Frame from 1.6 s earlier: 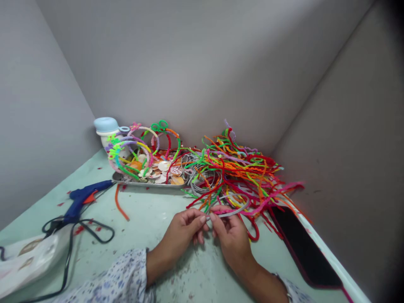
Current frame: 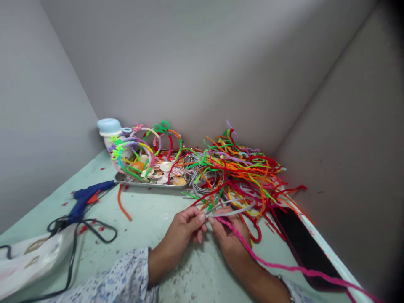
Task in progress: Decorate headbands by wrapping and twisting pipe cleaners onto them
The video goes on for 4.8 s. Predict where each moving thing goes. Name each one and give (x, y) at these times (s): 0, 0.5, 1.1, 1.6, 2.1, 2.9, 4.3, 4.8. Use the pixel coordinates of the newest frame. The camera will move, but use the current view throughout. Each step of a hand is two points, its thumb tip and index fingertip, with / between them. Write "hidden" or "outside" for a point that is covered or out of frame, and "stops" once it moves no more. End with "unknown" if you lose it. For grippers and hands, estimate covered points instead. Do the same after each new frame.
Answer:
thin gray headband: (250, 206) (249, 205) (245, 204) (245, 202) (246, 203) (251, 208) (243, 206) (241, 202)
long pink pipe cleaner: (271, 265) (269, 266) (231, 282) (270, 269) (259, 245) (219, 171) (229, 171) (208, 180)
right hand: (212, 218)/(212, 218) (212, 219)/(213, 221) (210, 226)/(206, 226) (211, 223)/(203, 217) (211, 223)/(204, 221) (213, 226)/(207, 226) (213, 223)/(210, 214) (215, 221)/(212, 216)

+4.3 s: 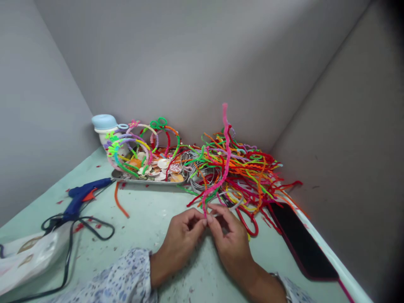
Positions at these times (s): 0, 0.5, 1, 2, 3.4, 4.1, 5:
thin gray headband: (241, 200) (239, 197) (245, 202) (255, 205) (247, 197) (244, 190) (249, 193)
long pink pipe cleaner: (227, 167) (206, 175) (205, 172) (204, 176) (208, 181) stops
right hand: (211, 218)/(208, 209) (213, 215)/(210, 211) (210, 218)/(206, 216) (212, 222)/(204, 218) (215, 219)/(213, 231) (214, 221)/(213, 235) (214, 219)/(213, 235)

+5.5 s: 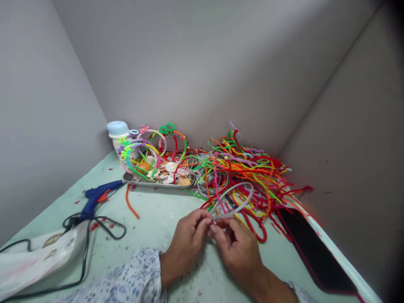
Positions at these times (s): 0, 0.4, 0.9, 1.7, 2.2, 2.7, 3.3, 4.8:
thin gray headband: (251, 188) (246, 183) (235, 171) (238, 176) (229, 175) (236, 180) (238, 184) (249, 207)
long pink pipe cleaner: (217, 187) (221, 192) (227, 203) (244, 233) (220, 279) (276, 258) (275, 207) (246, 280)
left hand: (210, 219)/(213, 225) (209, 216)/(210, 222) (208, 208)/(208, 212) (209, 210)/(207, 218) (207, 209)/(204, 215) (212, 212)/(209, 221) (213, 217)/(213, 221) (213, 217)/(214, 226)
right hand: (215, 226)/(215, 227) (215, 232)/(209, 232) (203, 242)/(204, 243) (208, 249)/(205, 244) (199, 271)/(187, 259) (212, 230)/(213, 219) (218, 225)/(215, 226) (218, 218)/(216, 216)

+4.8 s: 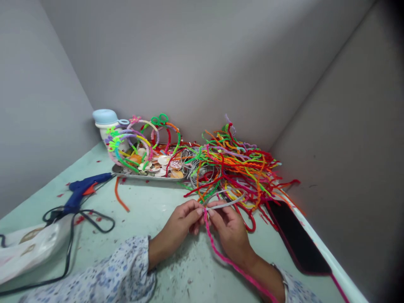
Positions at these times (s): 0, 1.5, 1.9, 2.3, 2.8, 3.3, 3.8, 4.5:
thin gray headband: (241, 199) (242, 198) (242, 198) (243, 199) (246, 212) (246, 213) (244, 212) (243, 206)
long pink pipe cleaner: (235, 267) (230, 267) (233, 268) (235, 265) (239, 265) (253, 264) (253, 202) (231, 177)

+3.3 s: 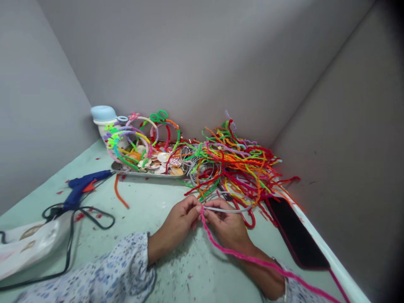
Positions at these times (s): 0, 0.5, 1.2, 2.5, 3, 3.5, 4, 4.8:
thin gray headband: (246, 210) (244, 208) (243, 203) (246, 208) (248, 209) (256, 205) (249, 209) (257, 198)
long pink pipe cleaner: (252, 259) (253, 198) (231, 173) (244, 177) (242, 174) (248, 183) (239, 180) (252, 187)
left hand: (203, 206)/(201, 213) (203, 208)/(202, 215) (204, 209)/(202, 217) (203, 207)/(200, 217) (203, 208)/(199, 219) (203, 210)/(199, 216) (202, 205)/(197, 213) (197, 215)/(195, 216)
right hand: (204, 210)/(204, 209) (204, 209)/(205, 208) (205, 209)/(206, 210) (205, 211)/(205, 212) (206, 213)/(205, 217) (207, 216)/(203, 219) (209, 210)/(207, 214) (207, 223)/(201, 221)

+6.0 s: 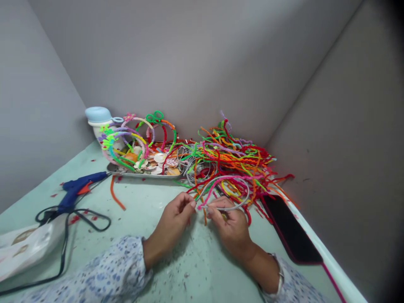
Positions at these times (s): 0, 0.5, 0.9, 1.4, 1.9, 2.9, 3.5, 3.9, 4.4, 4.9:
thin gray headband: (248, 189) (248, 188) (246, 183) (244, 185) (240, 187) (238, 184) (239, 183) (230, 180) (225, 172) (231, 172)
long pink pipe cleaner: (237, 178) (233, 177) (231, 175) (228, 179) (226, 185) (228, 183) (229, 186) (230, 211) (239, 226) (242, 202)
left hand: (197, 202)/(196, 208) (199, 207)/(202, 208) (198, 208)/(202, 213) (199, 207)/(203, 212) (197, 204)/(198, 210) (200, 207)/(199, 215) (204, 207)/(200, 216) (196, 198)/(193, 205) (192, 193)/(189, 201) (197, 198)/(194, 205)
right hand: (211, 208)/(208, 211) (211, 207)/(208, 210) (209, 208)/(205, 211) (210, 207)/(206, 209) (212, 204)/(209, 204) (213, 203)/(210, 205) (215, 202)/(211, 204) (214, 208)/(209, 205) (198, 253)/(195, 245) (207, 212)/(202, 206)

